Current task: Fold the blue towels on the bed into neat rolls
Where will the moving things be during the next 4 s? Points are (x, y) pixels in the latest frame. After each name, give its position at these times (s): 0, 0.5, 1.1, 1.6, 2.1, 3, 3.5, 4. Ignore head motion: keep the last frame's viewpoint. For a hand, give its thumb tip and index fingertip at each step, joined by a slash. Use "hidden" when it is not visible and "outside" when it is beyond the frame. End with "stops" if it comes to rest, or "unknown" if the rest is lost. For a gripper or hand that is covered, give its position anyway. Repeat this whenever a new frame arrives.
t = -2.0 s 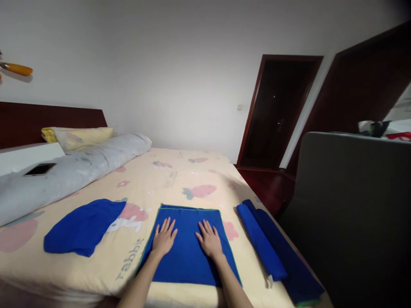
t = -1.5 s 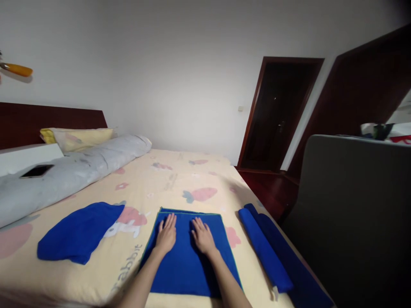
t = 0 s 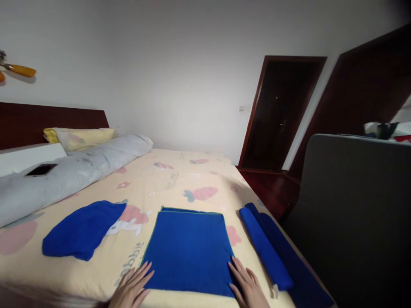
blue towel with green trim: (189, 252) (191, 250) (191, 240) (191, 240) (190, 240) (190, 230) stops
left hand: (147, 288)/(157, 270) (136, 282)/(146, 274) (144, 253)/(148, 245) (185, 274)/(192, 253) (153, 269)/(160, 250) (147, 240)/(151, 233) (185, 256)/(190, 239) (151, 249)/(161, 240)
right hand: (230, 284)/(226, 264) (240, 291)/(234, 285) (238, 258)/(234, 262) (193, 275)/(190, 254) (228, 275)/(224, 256) (234, 243)/(228, 240) (194, 257)/(192, 240) (232, 254)/(221, 243)

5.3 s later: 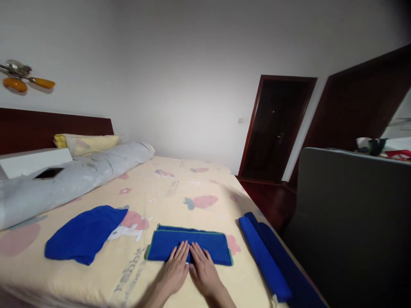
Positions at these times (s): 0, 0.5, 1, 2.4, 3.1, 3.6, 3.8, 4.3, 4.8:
blue towel with green trim: (189, 245) (189, 246) (190, 238) (190, 236) (188, 243) (188, 249) (188, 248) (202, 239) (230, 254)
left hand: (184, 264)/(191, 245) (149, 260)/(157, 247) (151, 238)/(155, 234) (154, 241)/(163, 232) (150, 243)/(158, 241) (149, 255)/(166, 239) (150, 257)/(166, 240) (167, 268)/(177, 257) outside/(205, 296)
right hand: (193, 265)/(189, 246) (230, 266)/(221, 253) (228, 243)/(222, 236) (222, 246)/(216, 234) (228, 248)/(220, 245) (223, 260)/(213, 239) (224, 259)/(212, 241) (236, 213)/(231, 210) (249, 207)/(242, 203)

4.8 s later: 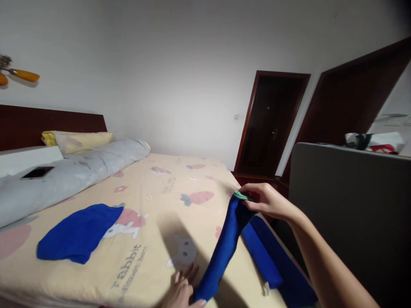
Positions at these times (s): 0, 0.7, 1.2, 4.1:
blue towel with green trim: (225, 246) (251, 206) (268, 239) hidden
right hand: (243, 201)/(237, 198) (262, 168)/(259, 166) (294, 259)/(287, 252) unknown

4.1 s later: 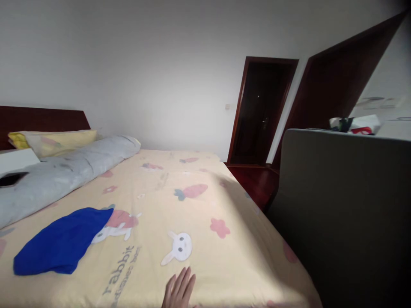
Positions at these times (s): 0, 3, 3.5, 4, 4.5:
large blue towel: (60, 240) (66, 245) (137, 254) (171, 253) (186, 252)
loosely folded blue towel: hidden hidden (88, 248) (91, 248) (58, 254)
left hand: (196, 303)/(195, 276) (98, 234)/(96, 225) (184, 265)/(189, 261) (127, 237)/(126, 230) (97, 241)/(97, 234)

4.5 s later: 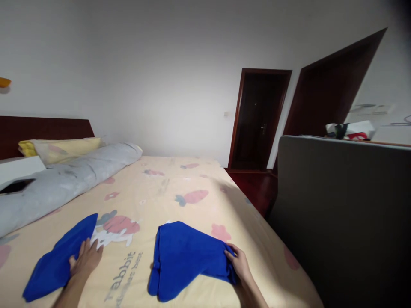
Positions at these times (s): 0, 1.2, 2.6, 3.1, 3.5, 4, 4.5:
large blue towel: (187, 258) (175, 260) (190, 263) (188, 263) (188, 257) (189, 248) (189, 247)
left hand: (98, 247)/(99, 240) (136, 253)/(136, 253) unknown
right hand: (225, 249)/(223, 245) (213, 244)/(211, 246) (236, 233)/(232, 230) (238, 224)/(237, 225) (243, 216)/(243, 216) (241, 217)/(240, 209) (238, 225)/(237, 214)

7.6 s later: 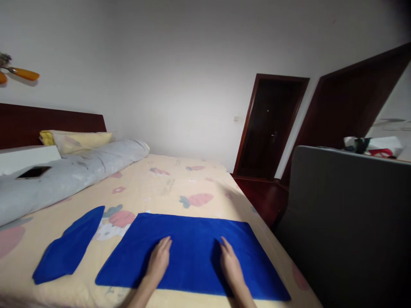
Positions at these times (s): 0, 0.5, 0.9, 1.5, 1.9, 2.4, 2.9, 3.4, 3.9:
left hand: (162, 251)/(171, 242) (166, 240)/(168, 229) (139, 235)/(139, 225) (179, 229)/(179, 220) (144, 221)/(139, 215) (152, 229)/(150, 218) (140, 263)/(139, 246) (104, 273)/(105, 252) (103, 273)/(91, 261)
right hand: (224, 254)/(219, 243) (220, 245)/(216, 236) (247, 247)/(249, 238) (199, 234)/(199, 224) (241, 232)/(243, 226) (234, 242)/(234, 231) (250, 268)/(254, 253) (266, 280)/(269, 263) (268, 278)/(271, 260)

